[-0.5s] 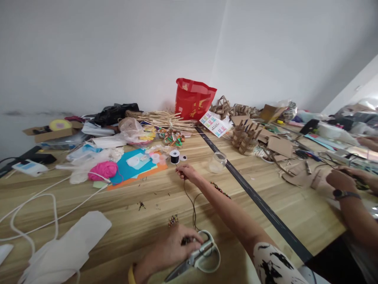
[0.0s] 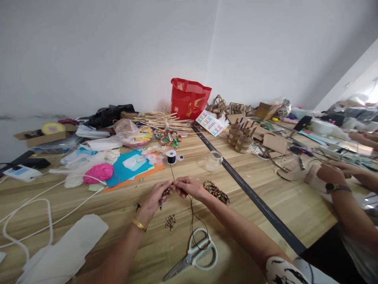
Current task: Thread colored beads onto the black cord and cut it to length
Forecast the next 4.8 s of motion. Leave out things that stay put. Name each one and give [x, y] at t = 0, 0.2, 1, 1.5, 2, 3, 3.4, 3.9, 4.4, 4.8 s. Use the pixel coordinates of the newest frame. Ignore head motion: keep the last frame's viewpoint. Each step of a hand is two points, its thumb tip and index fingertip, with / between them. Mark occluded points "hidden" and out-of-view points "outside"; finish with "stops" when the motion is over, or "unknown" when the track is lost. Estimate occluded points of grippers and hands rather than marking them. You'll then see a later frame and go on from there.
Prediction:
black cord: [190, 200] [191, 204] [193, 180] [205, 175] [186, 198] [181, 195] [188, 198] [190, 196] [182, 186] [185, 188]
left hand: [175, 181]/[174, 188] [178, 182]/[175, 189] [159, 184]/[156, 190] [160, 187]/[159, 192] [166, 196]/[168, 194] [148, 194]/[148, 196] [187, 188]/[189, 187] [176, 195]/[178, 197] [166, 173]/[168, 169] [180, 194]/[186, 186]
right hand: [173, 182]/[175, 189] [173, 188]/[176, 197] [233, 172]/[228, 183] [274, 156]/[267, 167] [197, 178]/[198, 186] [192, 180]/[192, 187] [189, 178]/[188, 184] [202, 190]/[202, 198] [196, 198]/[197, 205] [196, 194]/[196, 202]

